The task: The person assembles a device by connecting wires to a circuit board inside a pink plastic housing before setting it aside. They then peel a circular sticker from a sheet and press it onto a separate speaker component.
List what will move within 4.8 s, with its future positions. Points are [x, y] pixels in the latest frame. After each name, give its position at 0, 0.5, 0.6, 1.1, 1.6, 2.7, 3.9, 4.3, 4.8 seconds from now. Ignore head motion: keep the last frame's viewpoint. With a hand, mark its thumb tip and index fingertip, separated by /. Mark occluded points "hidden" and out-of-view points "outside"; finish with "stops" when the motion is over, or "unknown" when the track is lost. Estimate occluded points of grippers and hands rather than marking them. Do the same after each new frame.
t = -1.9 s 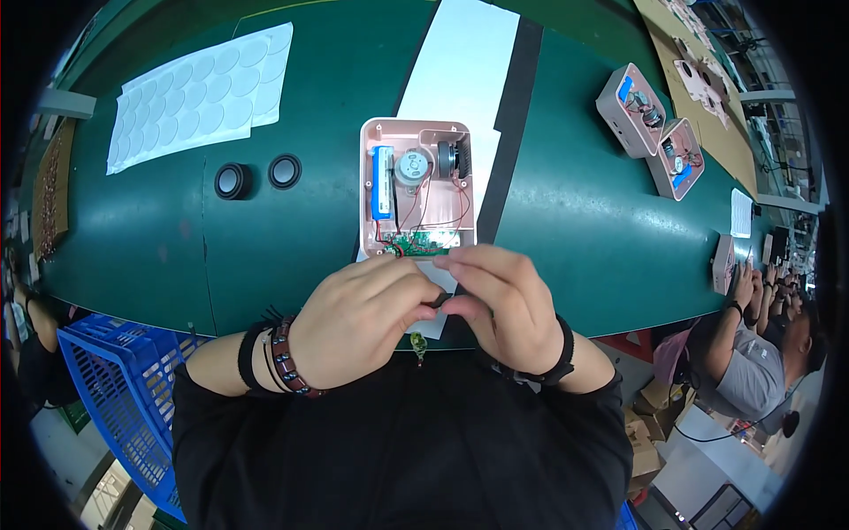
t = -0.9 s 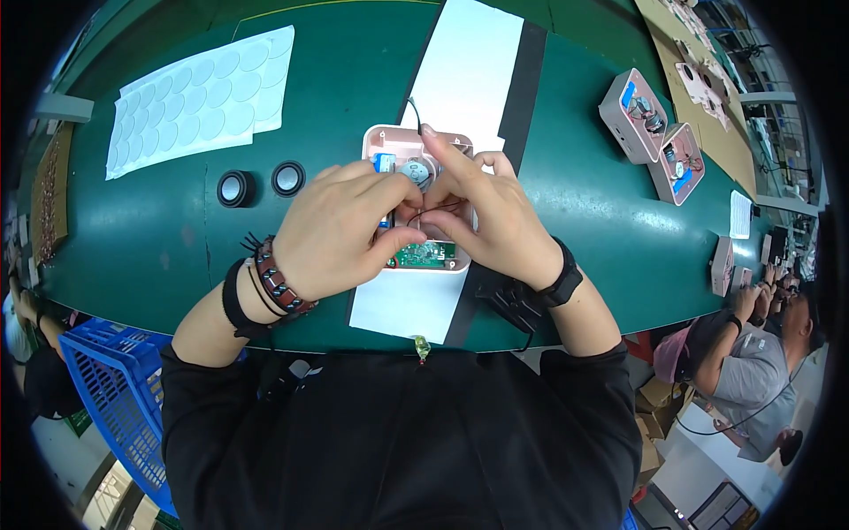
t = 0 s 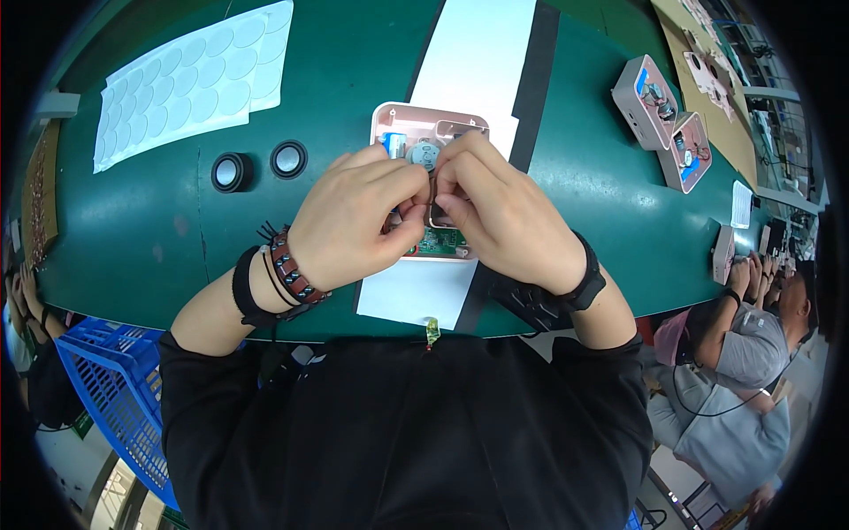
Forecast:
pink plastic housing with electronics: [428, 182] [430, 182] [430, 181] [432, 181] [432, 181] [433, 181] [431, 196] [420, 207] [417, 198]
small black foam tape strip: [434, 185] [437, 189] [437, 185] [445, 206] [443, 211] [440, 205] [433, 224] [428, 235] [426, 215]
left hand: [412, 213]/[405, 210] [416, 210]/[413, 204] [416, 209]/[413, 201] [425, 212]/[420, 203] [425, 213]/[424, 210] [421, 203]/[419, 208] [413, 220]/[409, 223] [407, 231]/[406, 232] [401, 225]/[412, 220]
right hand: [450, 203]/[452, 189] [449, 203]/[453, 184] [448, 196]/[456, 179] [463, 208]/[458, 211] [452, 217]/[456, 206] [440, 209]/[450, 198] [438, 228]/[446, 219] [435, 239]/[442, 231] [436, 217]/[441, 202]

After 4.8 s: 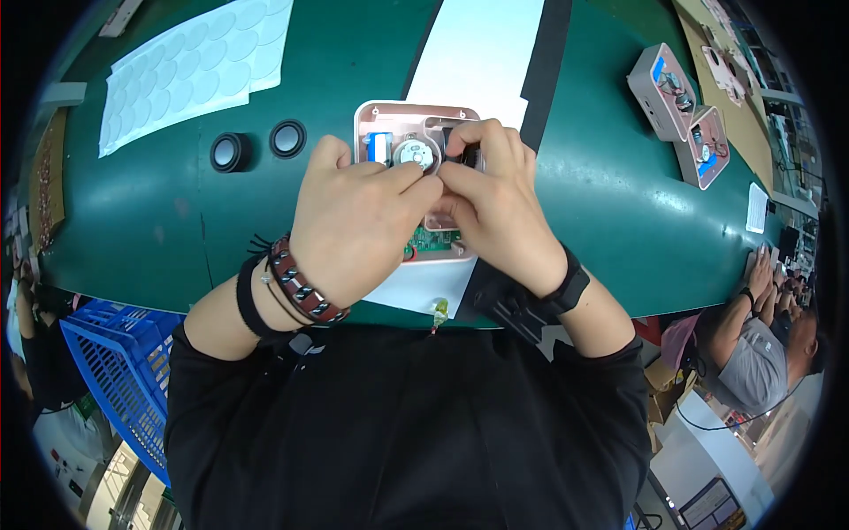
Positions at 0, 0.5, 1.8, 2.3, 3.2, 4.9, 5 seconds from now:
pink plastic housing with electronics: [418, 182] [421, 159] [696, 112] [704, 124] stops
pink plastic housing with electronics: [122, 16] [122, 16] outside outside [486, 193] stops
small black foam tape strip: [427, 199] [426, 179] hidden hidden hidden hidden hidden
small black foam tape strip: hidden hidden hidden hidden [470, 300] [507, 205] [501, 212]
left hand: [400, 209]/[412, 204] [390, 312]/[414, 301] outside outside [452, 321]/[452, 307] [455, 201]/[457, 198] [455, 202]/[457, 200]
right hand: [439, 202]/[443, 187] [441, 231]/[437, 206] [682, 142]/[710, 127] [520, 104]/[531, 96] [475, 319]/[483, 324] [506, 212]/[517, 183] [506, 215]/[516, 196]

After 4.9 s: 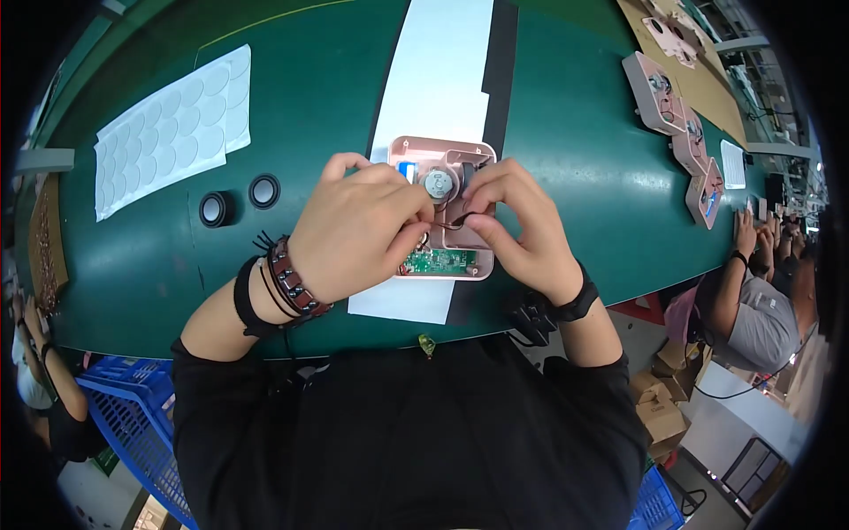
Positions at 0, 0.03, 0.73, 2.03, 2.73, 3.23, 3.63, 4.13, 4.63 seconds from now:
pink plastic housing with electronics: [440, 208] [440, 208] [436, 214] [435, 212] [435, 213] [435, 213] [434, 214] [430, 217] [421, 227]
small black foam tape strip: [463, 219] [458, 225] [442, 235] [447, 234] [443, 221] [446, 219] [446, 230] [441, 225] [428, 251]
left hand: [415, 224]/[415, 221] [415, 225]/[416, 222] [419, 232]/[417, 232] [424, 232]/[424, 223] [423, 230]/[424, 225] [422, 229]/[421, 229] [424, 230]/[415, 230] [417, 228]/[422, 227] [406, 252]/[405, 246]
right hand: [464, 225]/[467, 197] [465, 228]/[468, 208] [451, 233]/[458, 228] [456, 238]/[460, 241] [450, 235]/[449, 226] [444, 226]/[451, 207] [438, 234]/[447, 220] [434, 230]/[445, 219] [427, 258]/[434, 243]

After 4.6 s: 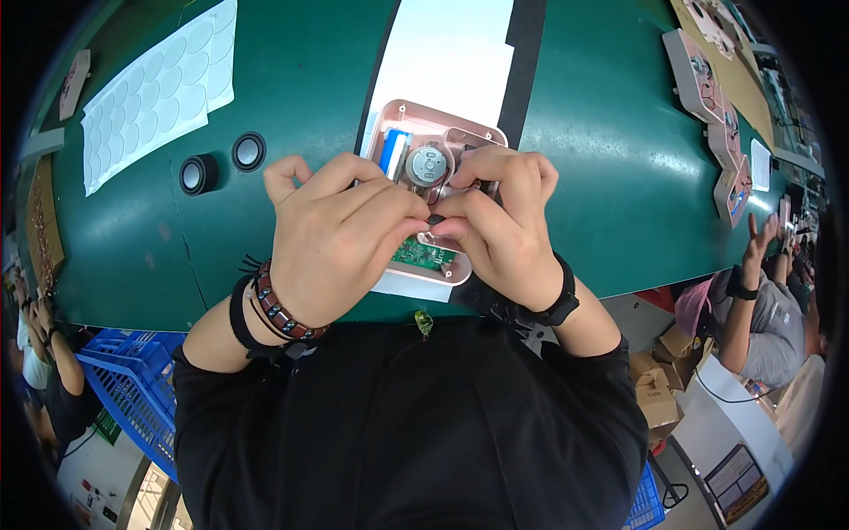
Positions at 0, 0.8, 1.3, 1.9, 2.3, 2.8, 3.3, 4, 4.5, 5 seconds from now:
pink plastic housing with electronics: [428, 192] [423, 193] [419, 197] [418, 195] [431, 169] [679, 88] [694, 102] stops
pink plastic housing with electronics: [76, 83] [76, 83] [76, 83] [76, 83] [76, 83] [76, 83] [76, 83] [76, 83] [76, 83] outside
small black foam tape strip: [435, 219] [424, 220] [417, 229] hidden hidden hidden hidden hidden hidden hidden
small black foam tape strip: hidden hidden hidden hidden hidden hidden [498, 44] [468, 75] [473, 96] outside
left hand: [410, 219]/[409, 213] [398, 219]/[399, 220] [390, 224]/[389, 227] [388, 216]/[399, 217] [386, 269]/[375, 262] [411, 290]/[448, 249] [451, 188]/[450, 114] [452, 90]/[448, 88] [400, 77]/[397, 53] outside
right hand: [434, 226]/[443, 209] [431, 226]/[444, 214] [430, 235]/[437, 225] [423, 225]/[429, 214] [421, 260]/[422, 247] [680, 123]/[688, 112] [484, 56]/[493, 43] [490, 83]/[499, 76] [482, 93]/[484, 74] [554, 27]/outside

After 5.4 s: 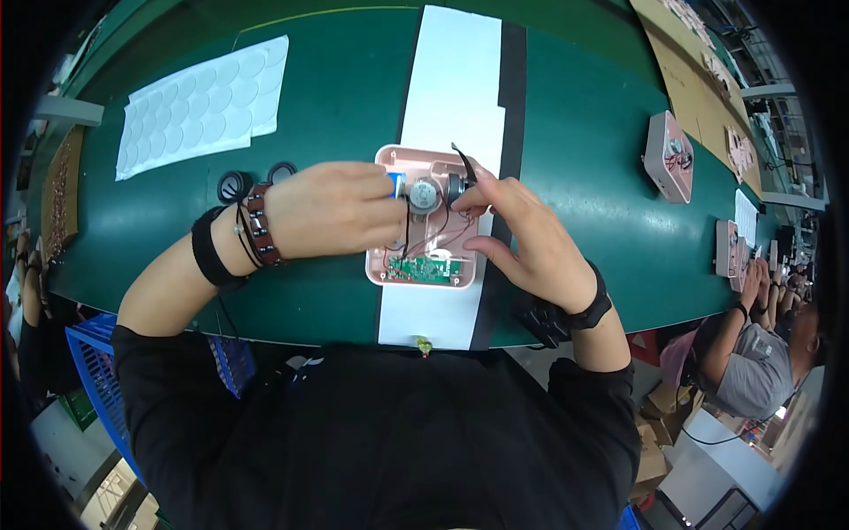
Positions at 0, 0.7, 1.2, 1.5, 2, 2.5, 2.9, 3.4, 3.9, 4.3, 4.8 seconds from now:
pink plastic housing with electronics: [424, 217] [411, 241] [419, 235] [424, 233] [424, 234] [421, 230] [423, 229] [425, 224] stops
small black foam tape strip: [464, 162] [492, 129] [472, 132] [452, 180] [438, 238] [437, 237] [440, 236] [439, 239] [437, 243] [438, 237] [431, 244]
left hand: [372, 231]/[375, 227] [466, 297]/[460, 238] [432, 254]/[418, 230] [421, 245]/[415, 239] [417, 241]/[415, 239] [416, 239]/[415, 236] [423, 238]/[423, 233] [428, 244]/[426, 244] [426, 246]/[415, 244] [423, 239]/[422, 240] [410, 244]/[411, 244]
right hand: [469, 238]/[468, 159] [470, 242]/[489, 141] [449, 234]/[468, 145] [454, 236]/[451, 179] [445, 234]/[451, 225] [453, 239]/[451, 234] [453, 252]/[451, 248] [447, 244]/[450, 232] [445, 250]/[446, 239] [438, 247]/[447, 239] [436, 249]/[444, 244]

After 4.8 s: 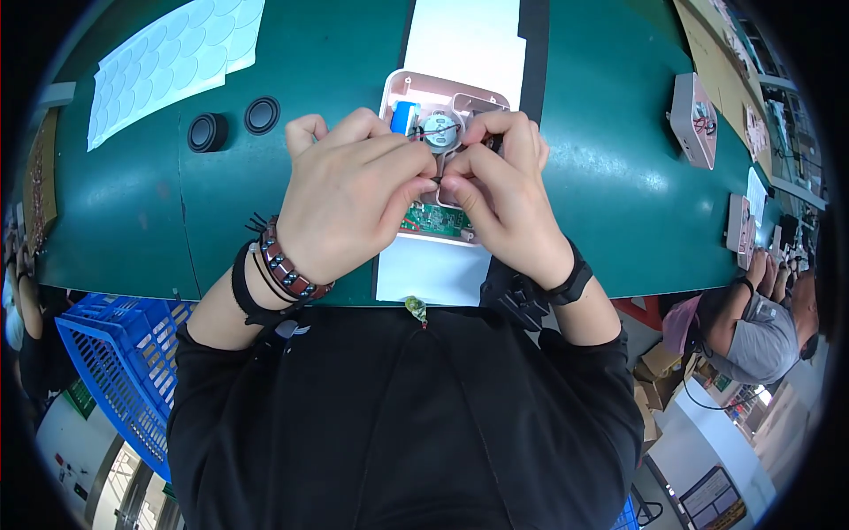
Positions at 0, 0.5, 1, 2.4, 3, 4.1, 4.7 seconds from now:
pink plastic housing with electronics: [442, 158] [437, 158] [435, 162] [645, 92] stops
left hand: [414, 179]/[414, 179] [416, 183]/[418, 181] [417, 187]/[421, 183] [230, 35]/[222, 14] [247, 49]/[224, 15] stops
right hand: [444, 186]/[453, 180] [452, 189]/[457, 182] [444, 192]/[451, 186] [352, 49]/[338, 21] [255, 7]/outside [251, 8]/outside [249, 3]/outside

